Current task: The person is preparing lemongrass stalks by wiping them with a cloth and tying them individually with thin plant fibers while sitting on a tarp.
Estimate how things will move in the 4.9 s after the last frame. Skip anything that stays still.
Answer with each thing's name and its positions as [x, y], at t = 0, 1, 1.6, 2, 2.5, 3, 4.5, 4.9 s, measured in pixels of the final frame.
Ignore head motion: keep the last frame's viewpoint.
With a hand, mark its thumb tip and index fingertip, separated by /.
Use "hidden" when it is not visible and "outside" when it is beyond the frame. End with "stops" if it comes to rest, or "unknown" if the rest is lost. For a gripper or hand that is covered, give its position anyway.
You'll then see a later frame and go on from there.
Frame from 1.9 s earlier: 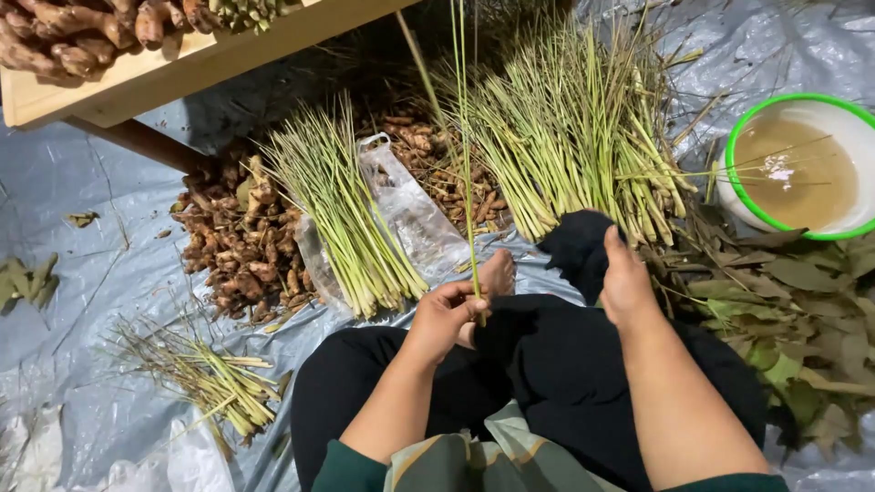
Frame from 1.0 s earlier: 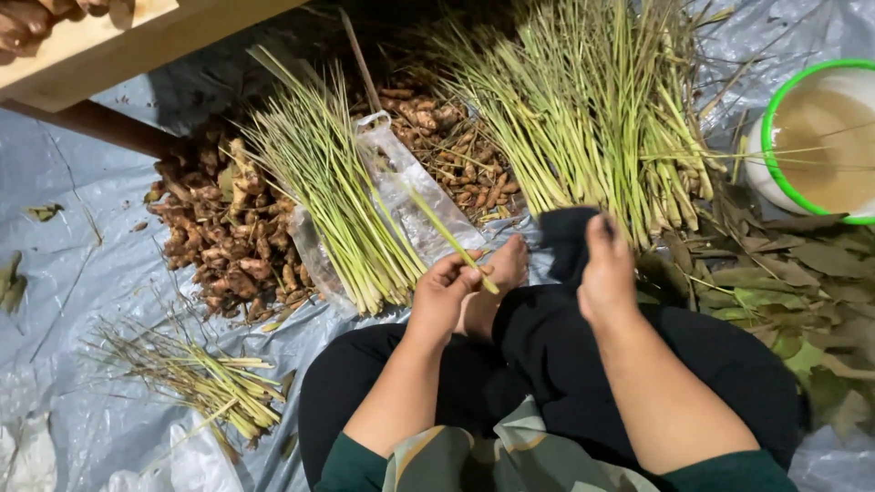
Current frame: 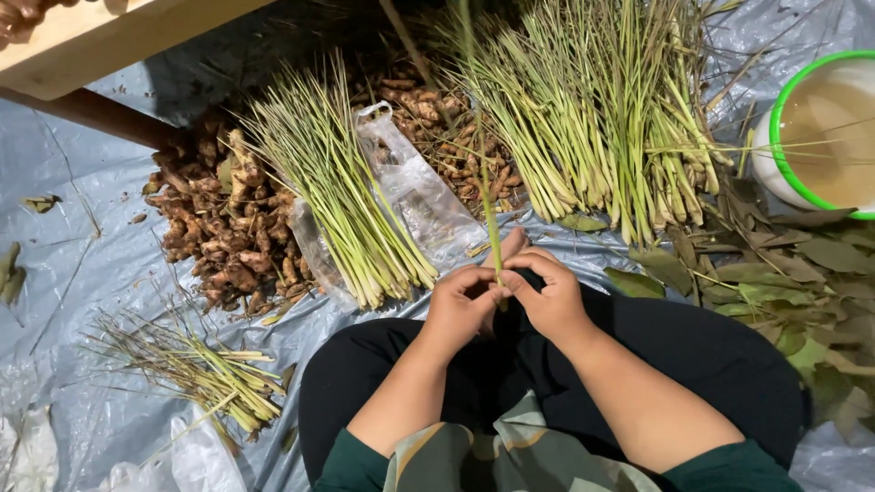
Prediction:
thin lemongrass stalk: [484, 184] [468, 196] [433, 212] [420, 214] [394, 222] [408, 217] [367, 240] [166, 412]
peeled lemongrass sheath: hidden hidden hidden hidden [485, 253] [494, 258] [408, 275] [280, 320]
left hand: [512, 293]/[503, 280] [487, 273]/[485, 268] [485, 276]/[478, 267] [476, 271]/[473, 264] [456, 264]/[451, 256] [488, 270]/[488, 271] [491, 297]/[487, 275] [298, 433]/[312, 420]
right hand: [501, 272]/[501, 266] [497, 282]/[498, 284] [498, 276]/[497, 279] [498, 300]/[495, 301] [491, 291]/[495, 285] [500, 279]/[502, 271] [429, 308]/[427, 291] [315, 362]/[311, 342]

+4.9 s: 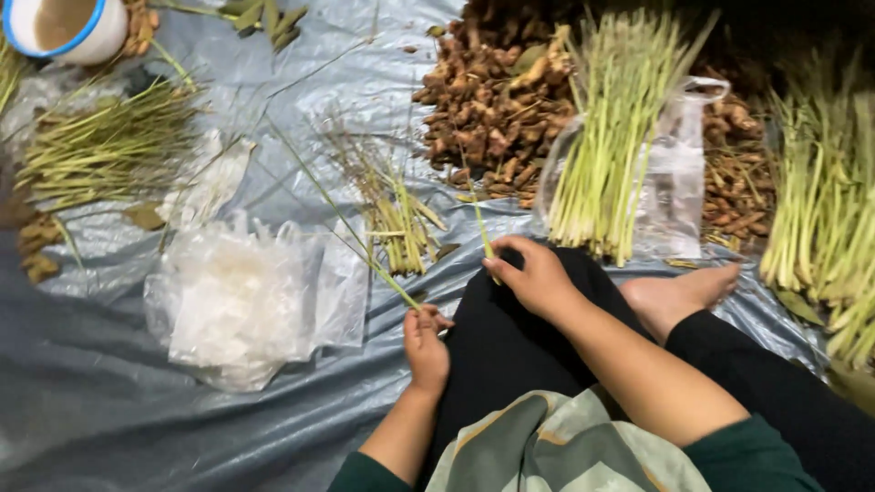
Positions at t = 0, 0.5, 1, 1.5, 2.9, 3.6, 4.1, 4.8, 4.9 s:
black cloth: hidden [533, 264] [666, 255] [727, 294] [828, 323] outside [836, 302] [722, 298] [729, 302]
thin lemongrass stalk: [342, 223] [482, 231] [659, 241] outside outside [844, 369] [766, 220] [796, 272] [797, 273]
left hand: [420, 311]/[434, 309] [455, 280]/[464, 288] [598, 256]/[606, 234] [725, 323]/[730, 318] [689, 364]/[685, 357] [667, 366]/[671, 365] [681, 308]/[684, 303] [684, 332]/[694, 330] [685, 331]/[690, 329]
right hand: [484, 267]/[489, 249] [531, 250]/[540, 213] [738, 258]/[722, 230] [747, 315]/[748, 304] [870, 322]/[868, 334] outside outside [738, 306]/[754, 288] [737, 306]/[749, 292]

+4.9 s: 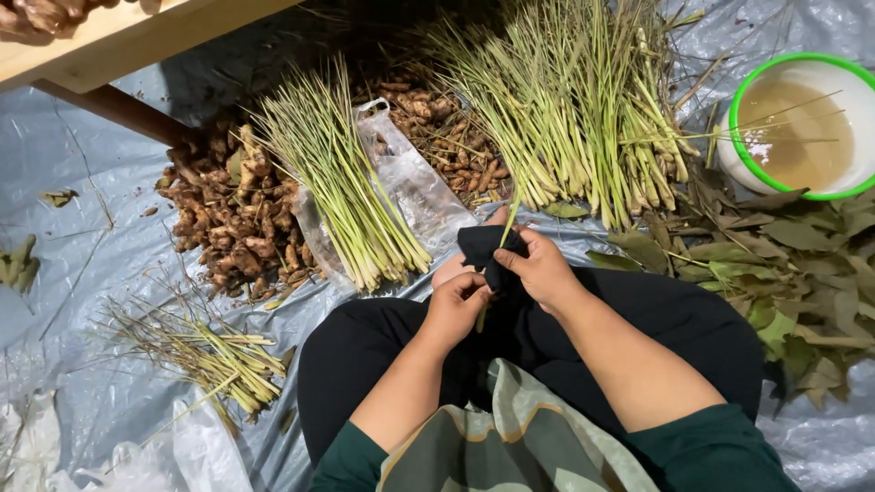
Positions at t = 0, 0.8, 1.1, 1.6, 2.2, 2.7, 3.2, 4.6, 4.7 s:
black cloth: [489, 254] [515, 243] [498, 239] [512, 240] [529, 233] [533, 230] [534, 230] [636, 193] [649, 191]
thin lemongrass stalk: [517, 202] [532, 213] [510, 203] [522, 208] [546, 199] [552, 201] [552, 201] [582, 237] [585, 239]
left hand: [489, 292]/[492, 287] [499, 300]/[493, 299] [494, 291]/[485, 288] [500, 292]/[489, 291] [501, 297]/[491, 293] [504, 300]/[492, 296] [504, 300]/[492, 296] [500, 318]/[492, 313] [501, 320]/[493, 315]
right hand: [494, 254]/[497, 238] [525, 220]/[524, 220] [515, 234]/[511, 214] [511, 226]/[518, 218] [532, 211]/[538, 206] [540, 209]/[545, 195] [544, 211]/[547, 194] [668, 174]/[670, 166] [688, 169]/[692, 160]

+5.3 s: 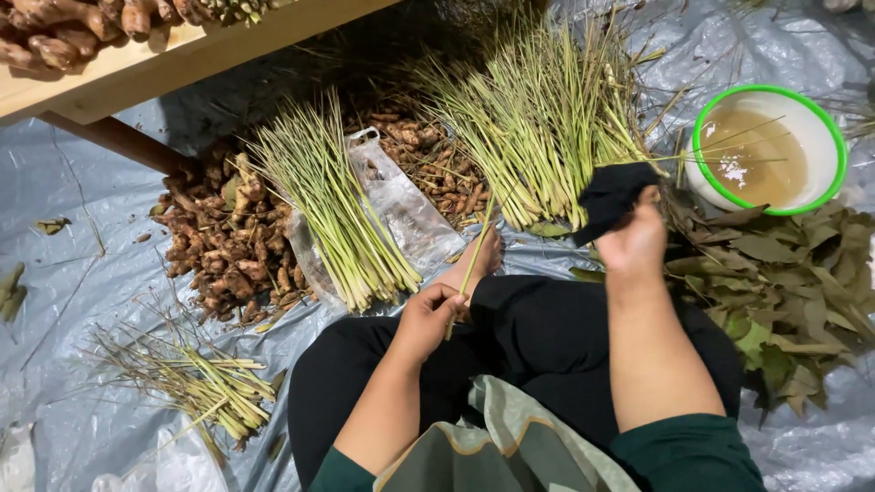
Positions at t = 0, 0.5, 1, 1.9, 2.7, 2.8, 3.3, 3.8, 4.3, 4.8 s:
black cloth: [611, 197] [497, 253] [517, 243] [523, 234] [499, 259] [507, 254] [461, 305] [455, 313] [450, 321] [437, 323]
thin lemongrass stalk: [487, 223] [503, 214] [530, 227] [457, 214] [516, 226] [526, 227] [410, 220] [310, 254] [337, 239] [309, 253]
left hand: [464, 298]/[465, 301] [472, 304]/[473, 308] [480, 317]/[479, 320] [454, 292]/[456, 291] [488, 318]/[485, 315] [493, 325]/[491, 322] [433, 293]/[430, 270] [368, 275]/[371, 275] [383, 274]/[384, 271] [353, 270]/[353, 272]
right hand: [657, 188]/[634, 175] [508, 241]/[505, 230] [531, 233]/[533, 225] [544, 231]/[545, 229] [511, 239]/[510, 239] [521, 236]/[520, 239] [453, 306]/[452, 298] [449, 311]/[446, 306] [439, 326]/[433, 312] [433, 325]/[438, 323]

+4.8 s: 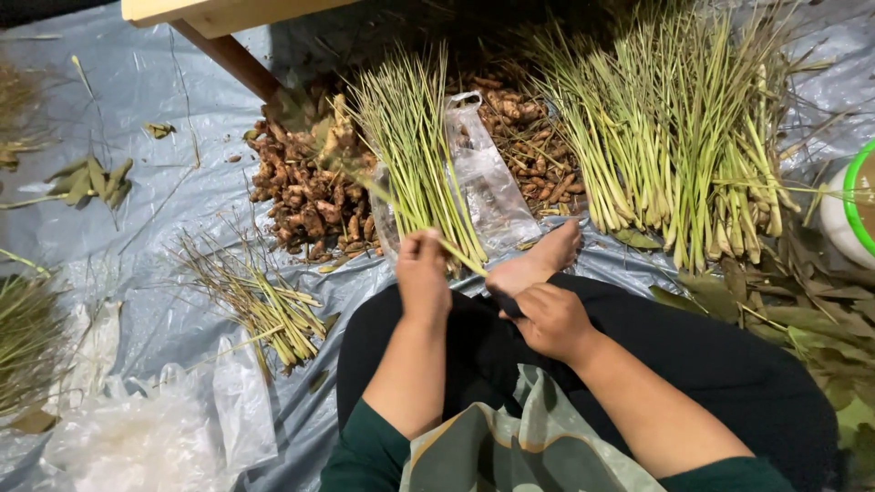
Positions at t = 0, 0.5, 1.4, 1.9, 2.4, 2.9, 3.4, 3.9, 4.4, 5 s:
black cloth: [509, 303] [582, 260] [636, 260] [702, 255] [824, 246] [731, 306] [576, 295] [600, 276] [540, 278] [545, 304]
thin lemongrass stalk: [396, 205] [420, 164] hidden hidden hidden hidden hidden hidden hidden hidden
lemongrass stalk with forked leaves: hidden hidden hidden hidden [748, 181] [768, 123] [445, 126] [496, 123] [622, 182] [500, 166]
left hand: [434, 231]/[433, 233] [459, 219]/[445, 212] [494, 243]/[487, 224] [500, 233]/[497, 217] [505, 229]/[506, 218] [540, 258]/[541, 260] [507, 250]/[510, 234] [535, 274]/[535, 248] [559, 303]/[541, 298] [549, 281]/[550, 269]
right hand: [504, 305]/[510, 304] [608, 232]/[599, 239] [625, 242]/[626, 242] [610, 243]/[623, 242] [855, 219]/[874, 213] [755, 275]/[769, 287] [588, 263]/[597, 252] [634, 268]/[611, 256] [562, 286]/[560, 273] [538, 296]/[536, 284]

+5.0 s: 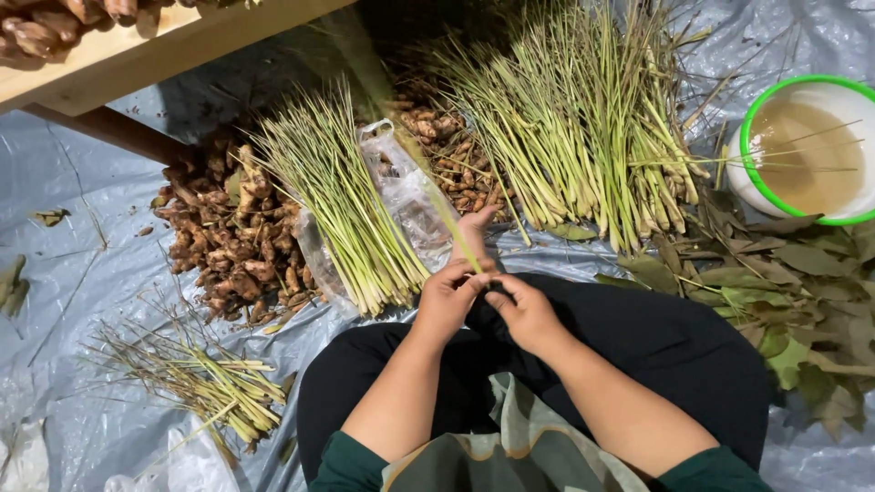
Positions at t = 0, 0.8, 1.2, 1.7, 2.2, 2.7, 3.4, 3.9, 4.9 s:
black cloth: [492, 301] [488, 301] [483, 298] [495, 285] [499, 287] [519, 255] [498, 274] [538, 254] [514, 290]
lemongrass stalk with forked leaves: [421, 178] [400, 170] [371, 181] [439, 169] [358, 174] [585, 196] [573, 163] [595, 178] [554, 220]
left hand: [491, 278]/[489, 267] [488, 280]/[484, 276] [479, 278]/[475, 275] [494, 285]/[490, 270] [433, 255]/[428, 228] [467, 265]/[471, 261] [507, 300]/[503, 327] [509, 323]/[514, 325] [494, 358]/[510, 349]
right hand: [484, 295]/[481, 283] [483, 292]/[473, 287] [485, 287]/[465, 300] [506, 281]/[490, 282] [519, 273]/[507, 275] [522, 272]/[510, 272] [518, 270]/[503, 270] [571, 238]/[547, 240] [529, 287]/[522, 295]

